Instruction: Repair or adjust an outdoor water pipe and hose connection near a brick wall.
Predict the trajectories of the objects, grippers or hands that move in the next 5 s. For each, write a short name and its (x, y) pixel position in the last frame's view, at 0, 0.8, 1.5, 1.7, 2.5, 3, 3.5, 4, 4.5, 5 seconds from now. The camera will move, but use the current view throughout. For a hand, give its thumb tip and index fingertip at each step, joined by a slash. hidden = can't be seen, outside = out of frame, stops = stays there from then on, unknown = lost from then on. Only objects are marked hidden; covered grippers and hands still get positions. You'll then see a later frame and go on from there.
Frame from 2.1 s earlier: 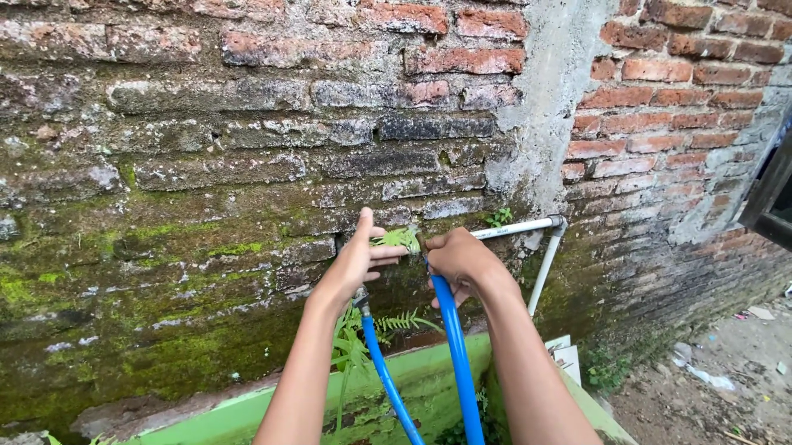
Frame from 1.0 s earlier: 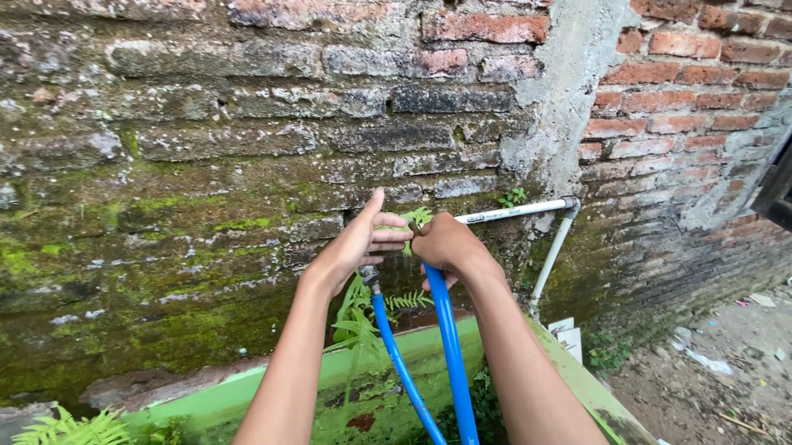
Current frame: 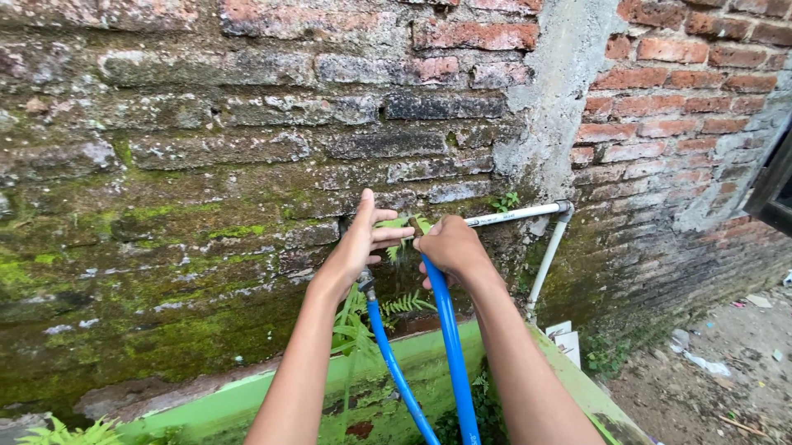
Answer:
blue garden hose with metal nozzle: (452, 336) (474, 332) (443, 338) (447, 340) (553, 316) (549, 344) (576, 338) (573, 340) (539, 328) (435, 345)
left hand: (367, 193)/(392, 211) (360, 184)/(394, 208) (356, 190)/(388, 232) (361, 188)/(393, 233) (520, 217)/(542, 220) (520, 215)/(533, 219) (479, 210)/(488, 207) (475, 212)/(485, 210) (466, 216)/(465, 206) (382, 254)/(384, 278)
right hand: (418, 242)/(430, 243) (440, 230)/(450, 235) (402, 238)/(406, 242) (407, 240)/(409, 248) (544, 217)/(553, 236) (537, 223)/(552, 237) (564, 223)/(570, 237) (564, 223)/(564, 236) (521, 227)/(528, 237) (383, 258)/(394, 268)

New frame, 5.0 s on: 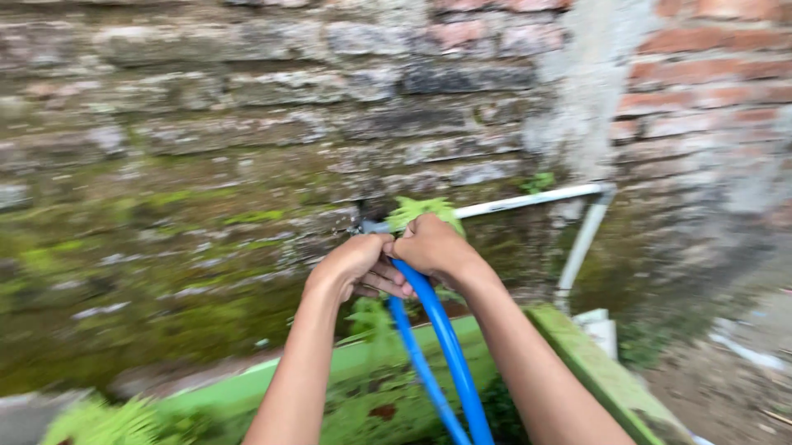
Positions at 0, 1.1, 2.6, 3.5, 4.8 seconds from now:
blue garden hose with metal nozzle: (449, 340) (300, 435) outside outside outside
left hand: (392, 241)/(394, 267) (187, 374)/(173, 411) (155, 405)/(162, 411) (124, 424)/(149, 423) (116, 439)/(123, 424)
right hand: (392, 245)/(404, 256) (186, 383)/(198, 388) (149, 424)/(165, 425) (146, 443)/(167, 434) (166, 407)/(183, 408)

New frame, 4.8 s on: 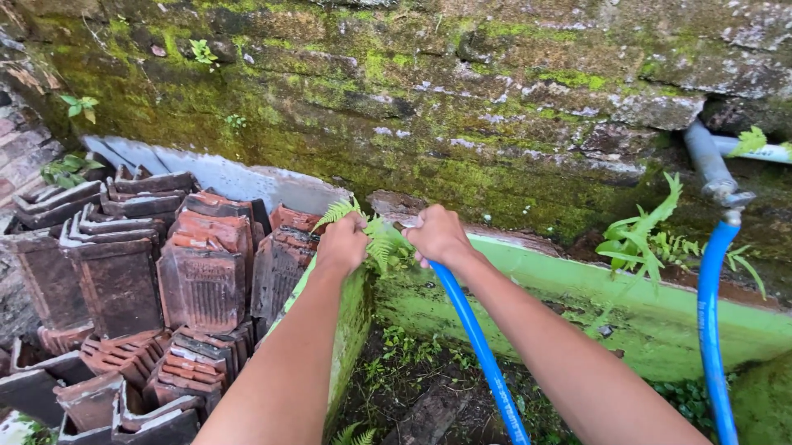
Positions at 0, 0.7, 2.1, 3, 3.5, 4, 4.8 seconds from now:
blue garden hose with metal nozzle: (478, 340) (472, 339) (517, 347) (472, 348) (455, 347) (445, 347) (439, 351)
left hand: (358, 235)/(362, 227) (360, 233)/(362, 217) (390, 248)/(389, 237) (361, 232)/(363, 226) (350, 237)/(359, 226) (351, 239)/(356, 241) (347, 259)/(358, 244)
right hand: (405, 231)/(415, 239) (410, 237)/(417, 247) (445, 253)/(464, 259) (417, 248)/(422, 248) (394, 246)/(408, 252) (382, 258)/(393, 259) (390, 261)/(396, 254)

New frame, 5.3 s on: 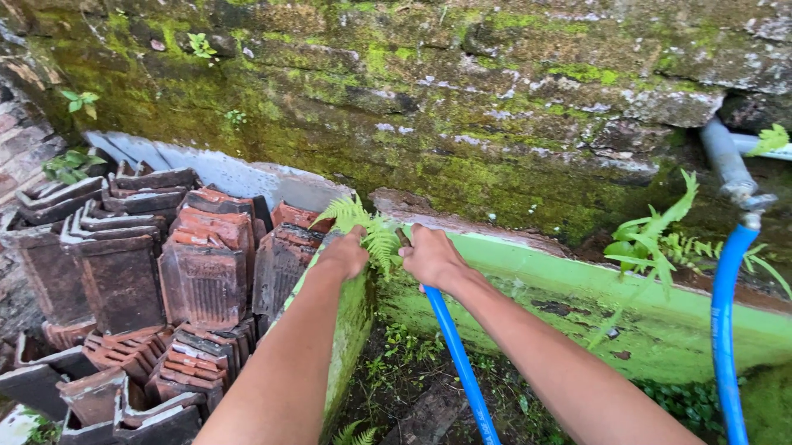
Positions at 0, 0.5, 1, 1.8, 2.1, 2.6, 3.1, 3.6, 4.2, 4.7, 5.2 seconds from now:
blue garden hose with metal nozzle: (457, 352) (516, 363) (561, 370) (680, 393) (675, 394) (652, 379) (615, 368) (601, 376) (560, 365) (575, 362) (637, 364)
left hand: (360, 255)/(359, 229) (402, 256)/(403, 242) (459, 233)/(460, 236) (474, 253)/(478, 233) (489, 260)/(493, 233) (492, 250)/(497, 219) (439, 265)/(437, 232) (470, 215)/(458, 214) (528, 180)/(528, 212) (535, 207)/(527, 227) (630, 203)/(617, 216)
right hand: (401, 252)/(411, 252) (442, 252)/(457, 256) (517, 259)/(523, 262) (644, 257)/(639, 251) (637, 264)/(631, 257) (620, 255)/(627, 269) (572, 266)/(573, 282) (566, 243)/(555, 254) (519, 192)/(536, 209) (531, 221)/(530, 240) (624, 215)/(617, 239)

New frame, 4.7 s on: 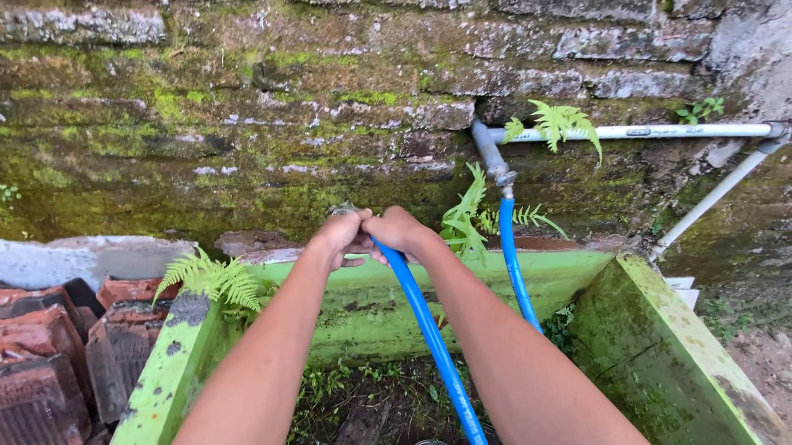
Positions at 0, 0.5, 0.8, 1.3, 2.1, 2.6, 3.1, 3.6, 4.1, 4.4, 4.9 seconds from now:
blue garden hose with metal nozzle: (432, 334) (473, 316) (521, 323) (611, 344) (656, 372) (611, 335) (583, 324) (582, 325) (573, 320) (572, 313) (570, 312)
left hand: (370, 212)/(368, 231) (436, 190)/(431, 202) (492, 164)/(491, 183) (548, 180)/(554, 200) (574, 180)/(554, 208) (513, 181)/(495, 184) (487, 192)/(487, 189) (494, 218)/(499, 205) (493, 205)/(503, 196) (496, 207)/(504, 201) (502, 203)/(505, 195)
right hand: (365, 226)/(371, 242) (430, 201)/(434, 222) (476, 163)/(492, 177) (547, 179)/(566, 203) (572, 201)/(576, 222) (528, 203)/(535, 219) (507, 209)/(521, 235) (514, 215)/(527, 237) (510, 205)/(522, 223) (511, 209)/(522, 225) (514, 210)/(523, 227)

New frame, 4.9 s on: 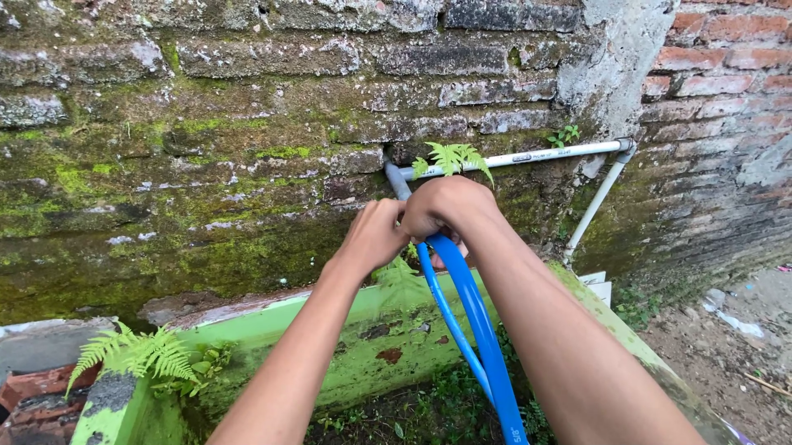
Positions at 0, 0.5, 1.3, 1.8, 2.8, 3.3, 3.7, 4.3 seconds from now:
blue garden hose with metal nozzle: (479, 315) (486, 316) (455, 327) (420, 328) (542, 307) (545, 313) (533, 298) (496, 298)
left hand: (411, 229)/(414, 221) (421, 236)/(417, 230) (373, 251)/(372, 253) (335, 275)/(341, 269) (454, 239)/(456, 235) (492, 253)/(476, 247) (486, 231)/(477, 222) (469, 230)/(462, 222)
right hand: (417, 234)/(429, 247) (420, 243)/(434, 260) (378, 250)/(390, 262) (337, 274)/(347, 282) (474, 240)/(465, 250) (493, 242)/(508, 254) (501, 225)/(512, 231) (488, 214)/(494, 227)

